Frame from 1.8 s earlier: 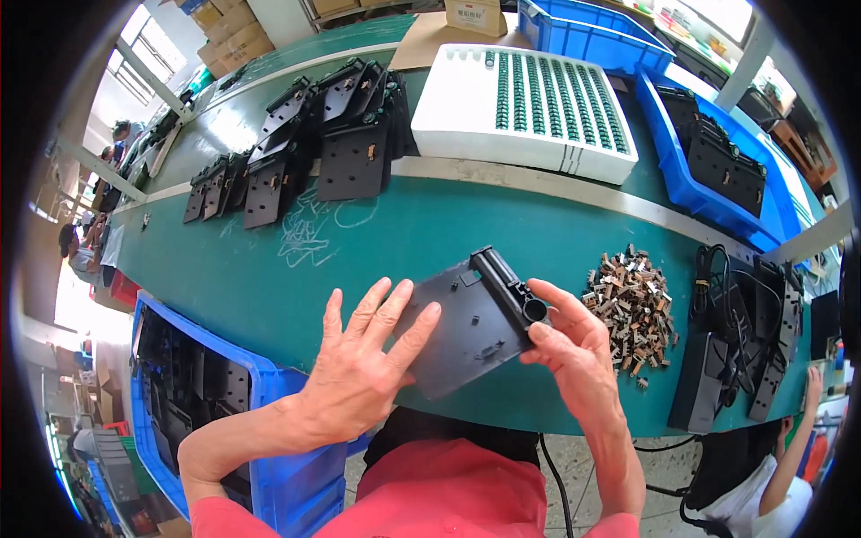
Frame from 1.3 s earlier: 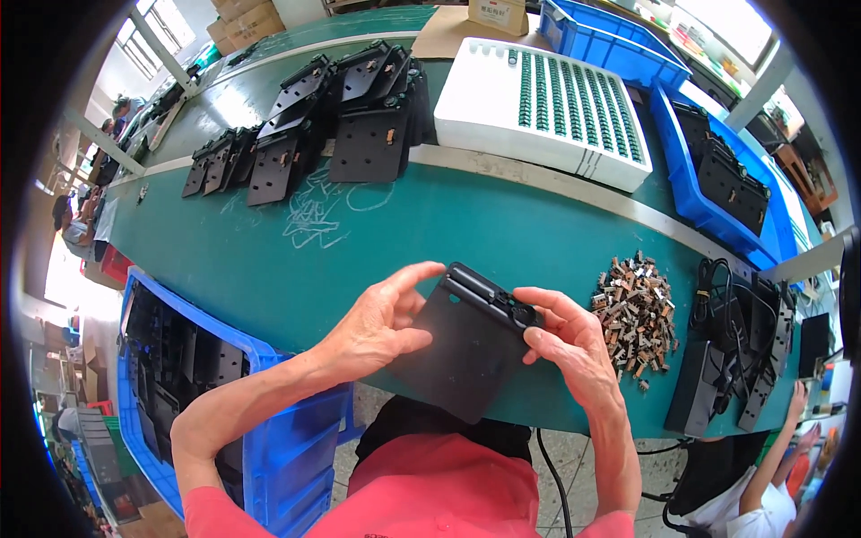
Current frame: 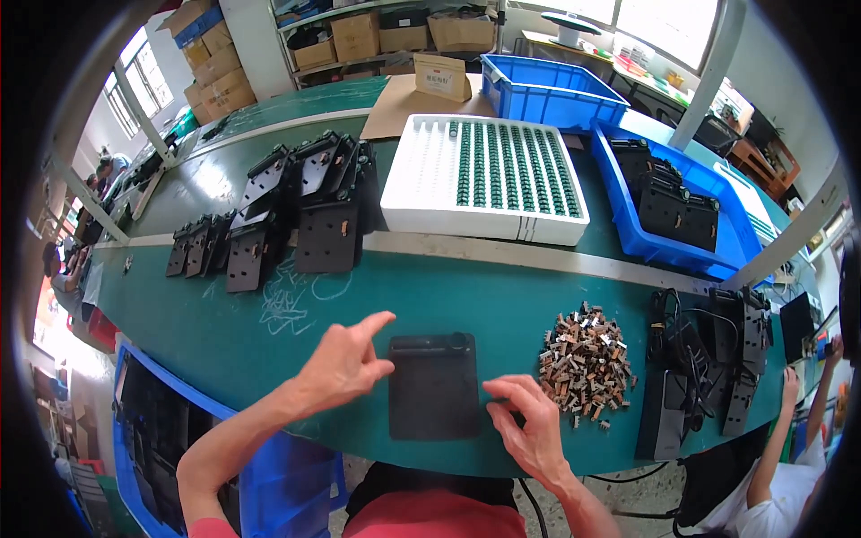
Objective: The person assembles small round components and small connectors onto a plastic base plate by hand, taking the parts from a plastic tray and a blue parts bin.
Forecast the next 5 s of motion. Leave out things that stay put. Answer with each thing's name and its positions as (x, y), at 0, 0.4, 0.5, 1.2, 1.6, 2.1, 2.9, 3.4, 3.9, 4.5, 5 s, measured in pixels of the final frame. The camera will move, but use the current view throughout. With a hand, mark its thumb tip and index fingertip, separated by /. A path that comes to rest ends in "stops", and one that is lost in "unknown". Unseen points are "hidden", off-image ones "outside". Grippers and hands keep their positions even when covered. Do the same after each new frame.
small round green component: hidden hidden hidden (454, 130) (454, 123) (497, 358) (472, 402) (451, 356) (456, 336) stops
left hand: (384, 368)/(388, 322) (442, 137)/(449, 131) (444, 135)/(451, 129) (445, 131)/(449, 129) (446, 126)/(444, 120) (482, 368)/(486, 355) (454, 407)/(489, 396) (438, 369)/(457, 352) (446, 345)/(459, 330) (447, 348)/(459, 334) (435, 335)/(451, 312)
right hand: (496, 407)/(490, 388) (501, 416)/(498, 399) (499, 414)/(496, 401) (498, 417)/(498, 401) (498, 413)/(497, 401) (501, 380)/(505, 341) (483, 401)/(469, 393) (479, 410)/(469, 389) (474, 413)/(468, 397) stops

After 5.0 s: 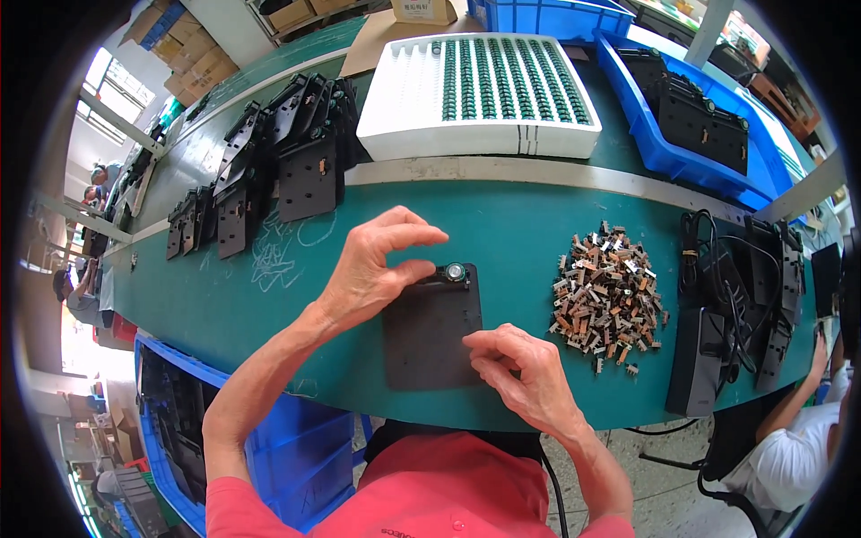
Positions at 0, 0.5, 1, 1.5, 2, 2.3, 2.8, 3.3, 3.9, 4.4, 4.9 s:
small metal and brown connector: hidden hidden hidden hidden (559, 290) (512, 313) (502, 334) (440, 310) (463, 319) stops
left hand: (427, 270)/(442, 242) (434, 277)/(460, 264) (439, 276)/(457, 262) (539, 319)/(561, 309) (539, 298)/(547, 298) (499, 303)/(502, 300) (474, 346)/(490, 330) (435, 331)/(448, 307) (454, 330)/(461, 315) stops
right hand: (481, 363)/(473, 342) (480, 362)/(471, 345) (479, 360)/(470, 343) (466, 371)/(455, 357) (468, 372)/(460, 358) (489, 353)/(492, 330) (501, 345)/(498, 324) (480, 363)/(480, 343) (481, 366)/(482, 354) stops

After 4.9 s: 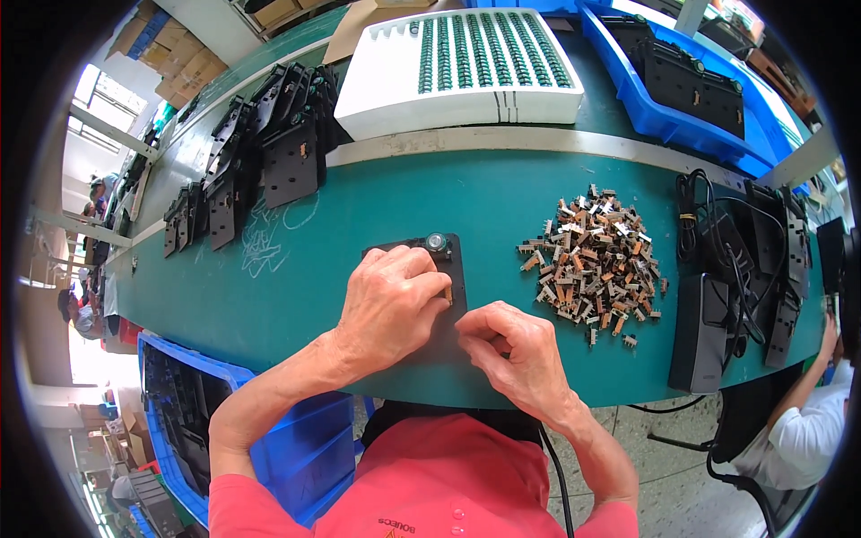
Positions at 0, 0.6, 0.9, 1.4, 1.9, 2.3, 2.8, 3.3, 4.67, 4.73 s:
black plastic base plate: (435, 311) (418, 304) (415, 304) (424, 224) (786, 199) (799, 206) (795, 211) (790, 218) (789, 219) (782, 210)
small round green component: (437, 242) (437, 243) (433, 242) (416, 141) (782, 124) (805, 159) (797, 169) (797, 182) (802, 179) (796, 168)
small metal and brown connector: (448, 292) (449, 294) (446, 293) (438, 207) (802, 189) (813, 205) (805, 208) (800, 217) (804, 219) (800, 209)
left hand: (438, 306)/(443, 289) (395, 275)/(402, 241) (389, 270)/(393, 248) (357, 182)/(367, 150) (751, 122)/(745, 101) (781, 152)/(774, 138) (779, 157)/(775, 149) (778, 167)/(776, 160) (771, 168)/(773, 160) (766, 160)/(766, 151)
right hand: (467, 343)/(467, 330) (468, 340)/(467, 329) (466, 339)/(463, 329) (480, 355)/(482, 345) (488, 358)/(496, 354) (483, 357)/(497, 352) (480, 356)/(494, 351) (482, 357)/(496, 354) stops

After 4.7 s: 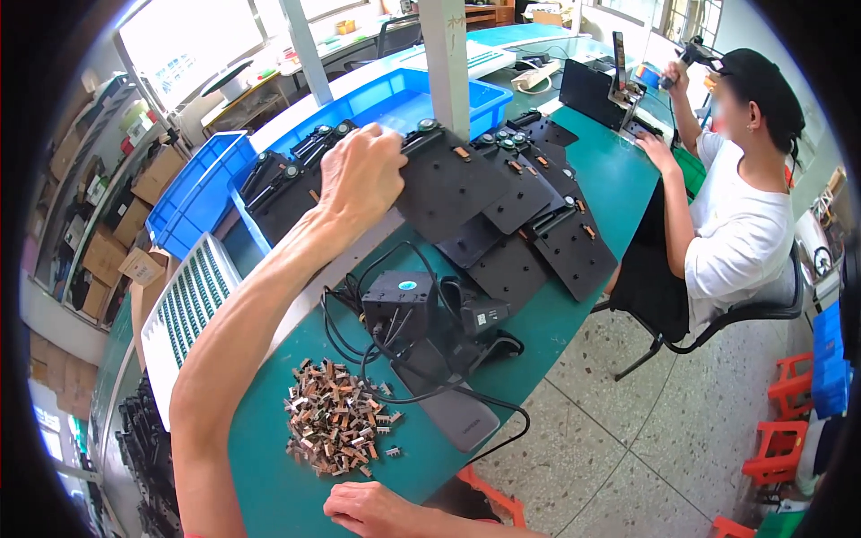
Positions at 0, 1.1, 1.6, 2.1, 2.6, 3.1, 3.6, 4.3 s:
black plastic base plate: (441, 184) (424, 210) (406, 209) stops
black plastic base plate: hidden hidden hidden hidden hidden outside outside (254, 472)
small round green component: (426, 125) (407, 163) (407, 166) hidden hidden hidden hidden hidden
small metal and brown connector: (461, 153) (438, 185) (439, 188) hidden hidden hidden hidden hidden
left hand: (396, 163)/(390, 155) (387, 199)/(379, 185) (375, 202)/(368, 179) (178, 440)/(157, 416) unknown
right hand: (335, 520)/(339, 515) (334, 521)/(335, 514) (340, 525)/(338, 517) (353, 507)/(345, 504) (361, 490)/(356, 485) (362, 480)/(361, 474) (368, 482)/(362, 478) (299, 504)/(276, 462)

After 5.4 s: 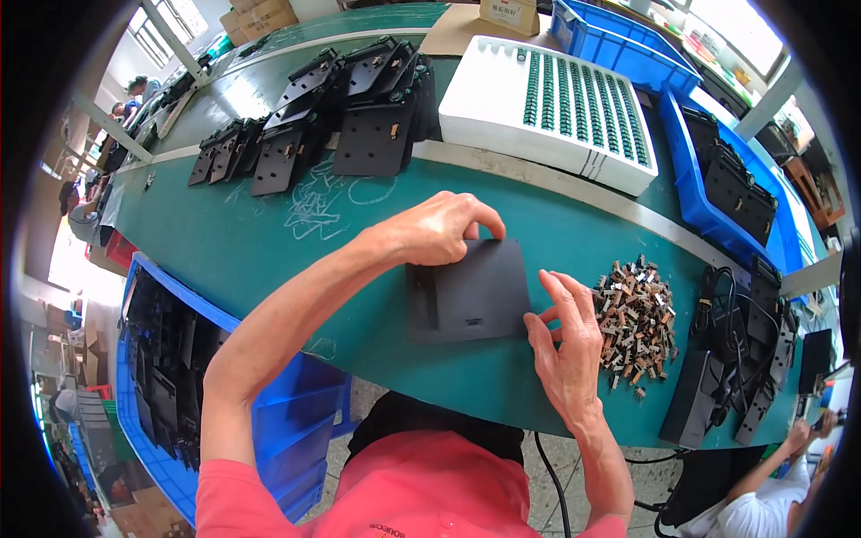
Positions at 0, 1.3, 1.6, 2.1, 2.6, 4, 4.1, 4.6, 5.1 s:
black plastic base plate: (467, 291) (444, 315) (455, 305) (462, 308) (461, 304) (466, 311) stops
small round green component: hidden hidden hidden hidden (534, 46) (534, 43) (559, 51) (562, 284) (544, 293)
left hand: (456, 253)/(489, 236) (383, 323)/(402, 327) (410, 292)/(428, 294) (426, 290)/(435, 292) (474, 137)/(485, 133) (517, 42)/(521, 40) (535, 59)/(539, 58) (519, 299)/(525, 292) (499, 312)/(533, 293)
right hand: (533, 319)/(544, 276) (493, 344)/(498, 324) (492, 348)/(501, 341) (502, 342)/(512, 329) (493, 357)/(496, 345) (503, 355)/(508, 342) (510, 350)/(517, 327) (534, 320)/(536, 292) (535, 312)/(523, 298)

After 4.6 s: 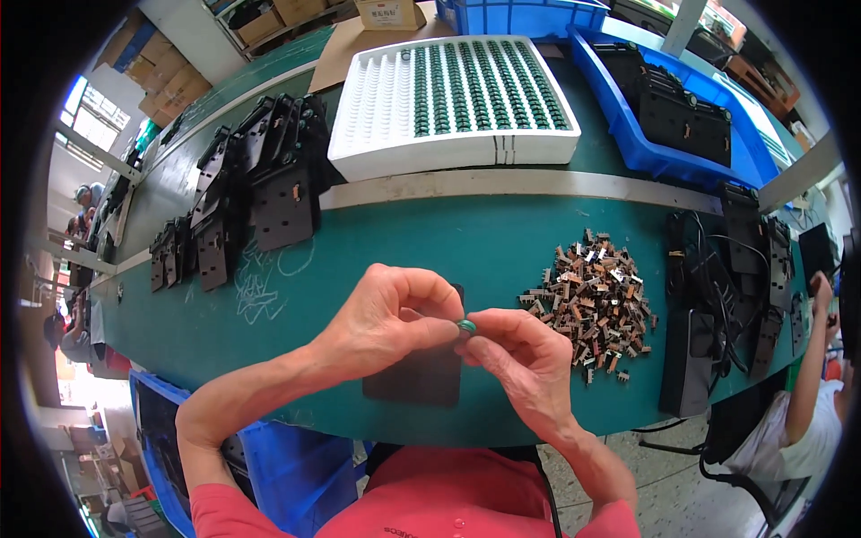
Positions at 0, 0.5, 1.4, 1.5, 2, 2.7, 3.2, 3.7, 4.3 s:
small round green component: (465, 327) (455, 338) (441, 355) (423, 314) (438, 293) (442, 293) (441, 292) (438, 292) hidden
left hand: (451, 332)/(455, 322) (438, 348)/(465, 321) (425, 357)/(450, 346) (411, 315)/(428, 301) (423, 304)/(440, 284) (428, 306)/(446, 283) (436, 302)/(439, 282) (433, 301)/(435, 281) (503, 301)/(530, 298)
right hand: (476, 345)/(471, 315) (474, 337)/(461, 324) (465, 352)/(456, 332) (472, 348)/(464, 327) (472, 354)/(462, 337) (469, 361)/(459, 346) (464, 364)/(456, 349) (459, 368)/(451, 353) (441, 400)/(430, 386)

